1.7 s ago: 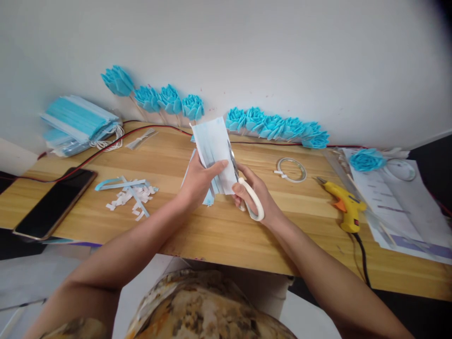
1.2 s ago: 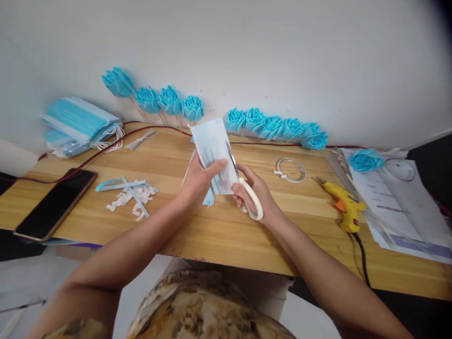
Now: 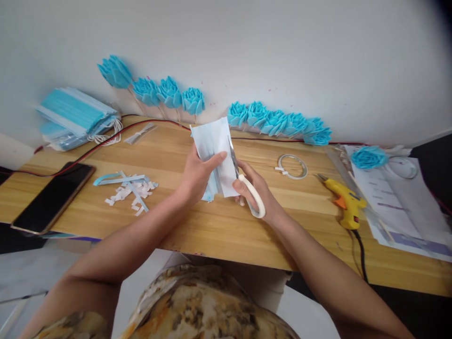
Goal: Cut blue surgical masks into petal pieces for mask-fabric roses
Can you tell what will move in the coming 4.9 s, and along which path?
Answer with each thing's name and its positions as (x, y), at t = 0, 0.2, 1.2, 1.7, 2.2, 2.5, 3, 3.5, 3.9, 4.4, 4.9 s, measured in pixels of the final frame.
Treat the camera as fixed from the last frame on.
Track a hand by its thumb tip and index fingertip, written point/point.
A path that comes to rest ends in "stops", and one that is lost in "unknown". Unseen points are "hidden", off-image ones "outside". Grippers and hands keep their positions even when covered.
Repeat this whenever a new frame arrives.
pale pleated surgical mask: (215, 152) (216, 151) (215, 151) (213, 156) (217, 162) (219, 164) (220, 166) stops
left hand: (230, 152)/(217, 145) (230, 151)/(216, 145) (229, 151)/(216, 145) (224, 141)/(213, 134) (228, 152)/(213, 131) (229, 153)/(215, 133) (230, 155)/(218, 137) stops

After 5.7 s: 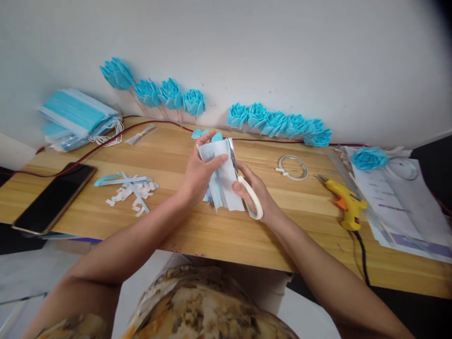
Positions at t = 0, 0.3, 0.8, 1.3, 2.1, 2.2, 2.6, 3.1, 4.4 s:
pale pleated surgical mask: (222, 172) (223, 172) (223, 173) (223, 173) (221, 177) (221, 177) (222, 177) (222, 177) (213, 172)
left hand: (228, 154)/(214, 134) (228, 155)/(213, 134) (230, 155)/(214, 135) (229, 154)/(213, 134) (229, 154)/(215, 133) (231, 155)/(215, 133) (231, 154)/(217, 134) (230, 154)/(217, 134) (219, 147)/(204, 123)

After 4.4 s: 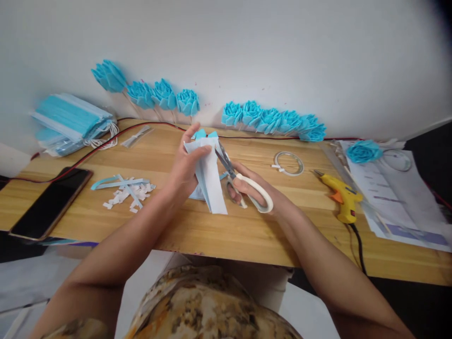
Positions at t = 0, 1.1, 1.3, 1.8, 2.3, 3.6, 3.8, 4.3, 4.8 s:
white-handled scissors: (240, 181) (261, 195) stops
pale pleated surgical mask: (208, 171) (223, 186) (236, 160) (232, 153) (245, 131) (239, 158) (234, 167) (213, 137) (232, 148)
right hand: (231, 179)/(218, 163) (240, 160)/(229, 141) (266, 145)/(261, 126) (260, 139)/(262, 143) (281, 131)/(277, 135) (257, 140)/(253, 143) (252, 145)/(248, 150) (243, 156)/(233, 149) (257, 151)/(255, 145)

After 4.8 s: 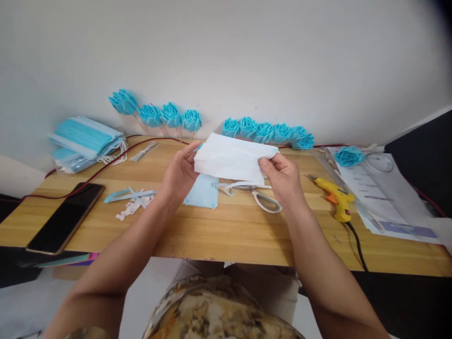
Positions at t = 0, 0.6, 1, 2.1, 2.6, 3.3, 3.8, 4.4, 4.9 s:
pale pleated surgical mask: (234, 158) (231, 162) (234, 160) (250, 139) (245, 139) (239, 141) (225, 144) (211, 135) (193, 147)
left hand: (193, 146)/(200, 143) (202, 151)/(196, 136) (210, 158)/(196, 132) (200, 148)/(192, 167) (212, 155)/(202, 172) (148, 181)/(143, 188) (247, 147)/(245, 140) (234, 140)/(234, 156) (206, 134)/(220, 154)
right hand: (256, 160)/(253, 155) (255, 162)/(252, 164) (258, 158)/(254, 159) (278, 147)/(274, 145) (274, 147)/(266, 145) (269, 148)/(260, 145) (268, 154)/(259, 141) (244, 183)/(243, 161) (266, 190)/(259, 184)

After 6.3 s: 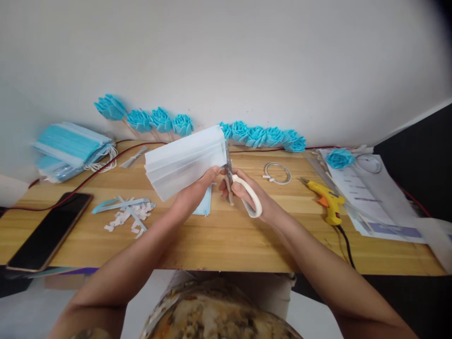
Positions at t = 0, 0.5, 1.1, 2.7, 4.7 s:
right hand: (230, 184)/(219, 175) (234, 189)/(224, 181) (236, 190)/(225, 181) (232, 190)/(223, 182) (231, 190)/(223, 184)

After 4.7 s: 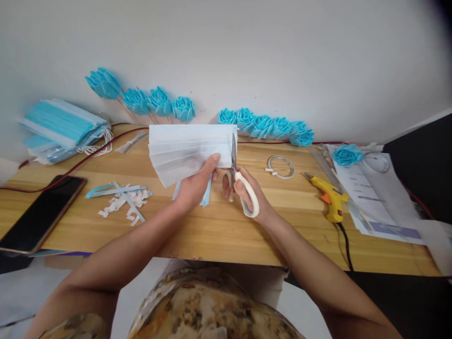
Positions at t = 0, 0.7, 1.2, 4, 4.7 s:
pale pleated surgical mask: (191, 152) (193, 153) (192, 153) hidden (202, 157)
right hand: (234, 180)/(224, 174) (237, 178)/(228, 175) (235, 177)/(228, 175) (237, 178)/(227, 174) (242, 172)/(232, 171)

